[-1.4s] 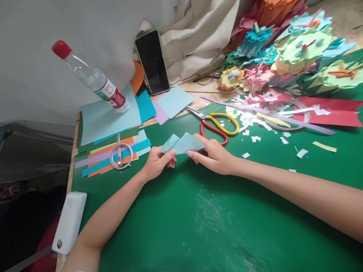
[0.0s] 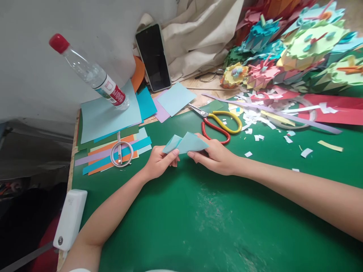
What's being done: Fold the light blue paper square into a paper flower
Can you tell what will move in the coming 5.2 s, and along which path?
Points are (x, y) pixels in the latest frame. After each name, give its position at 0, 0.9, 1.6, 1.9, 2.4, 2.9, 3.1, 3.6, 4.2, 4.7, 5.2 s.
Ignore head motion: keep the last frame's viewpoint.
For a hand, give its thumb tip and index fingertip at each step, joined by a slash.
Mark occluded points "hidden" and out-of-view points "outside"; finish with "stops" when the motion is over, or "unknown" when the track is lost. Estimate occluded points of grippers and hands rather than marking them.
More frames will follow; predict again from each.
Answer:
folded light blue paper: (185, 144) (183, 151) (185, 165) stops
left hand: (179, 150)/(178, 162) (176, 149)/(176, 164) (181, 152)/(167, 163) (181, 152)/(171, 162) (182, 152)/(175, 159) (181, 151)/(179, 153) (181, 152)/(179, 153) (181, 151)/(179, 156) stops
right hand: (189, 153)/(191, 154) (191, 159)/(176, 157) (193, 158)/(176, 163) (193, 160)/(176, 163) (194, 159)/(179, 162) (194, 157)/(178, 160) (193, 159)/(178, 160) stops

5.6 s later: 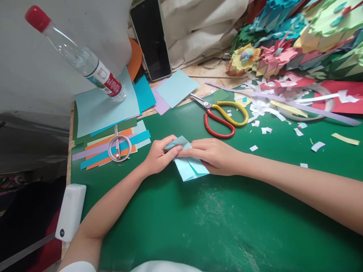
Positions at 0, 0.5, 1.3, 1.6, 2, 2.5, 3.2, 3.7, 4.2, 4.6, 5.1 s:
folded light blue paper: (187, 161) (188, 161) (186, 162) (188, 162) (190, 146) (188, 147) (184, 144) (185, 140) (185, 142) (186, 145) (186, 146)
left hand: (181, 146)/(178, 151) (182, 146)/(178, 152) (183, 148)/(175, 154) (185, 148)/(181, 149) (178, 147)/(180, 141) (182, 151)/(185, 151) (184, 154)/(180, 153) (184, 148)/(176, 149) (186, 152)/(178, 146) (185, 146)/(179, 150) (183, 146)/(179, 148)
right hand: (197, 154)/(179, 154) (194, 156)/(179, 155) (193, 155)/(179, 159) (193, 155)/(180, 159) (197, 144)/(183, 143) (192, 147)/(182, 142) (192, 147)/(185, 143) (194, 143)/(195, 148) (193, 144)/(199, 148) (192, 145)/(200, 148) (193, 142)/(199, 134)

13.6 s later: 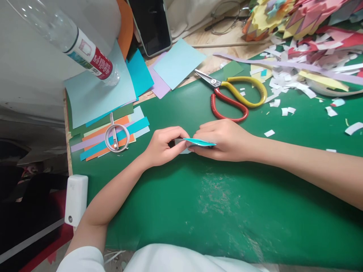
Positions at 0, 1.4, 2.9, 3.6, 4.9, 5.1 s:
right hand: (192, 146)/(196, 148) (191, 146)/(194, 148) (192, 146)/(200, 149) (193, 145)/(192, 146) (192, 141)/(193, 145) (193, 138)/(200, 142)

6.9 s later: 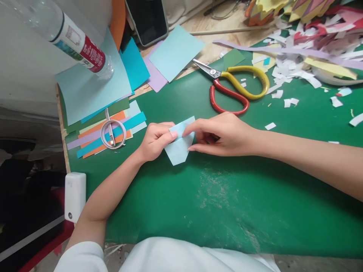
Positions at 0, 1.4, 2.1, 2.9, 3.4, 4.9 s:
folded light blue paper: (180, 141) (185, 124) (178, 122) (182, 133) (178, 135) (180, 146)
left hand: (180, 131)/(160, 145) (171, 123)/(177, 121) (166, 122)/(169, 121) (176, 132)/(185, 120) (176, 130)/(179, 127) (179, 134)/(181, 133)
right hand: (191, 145)/(185, 137) (196, 116)/(192, 115) (194, 124)/(196, 121) (189, 129)/(175, 118) (189, 127)/(178, 125) (186, 136)/(188, 131)

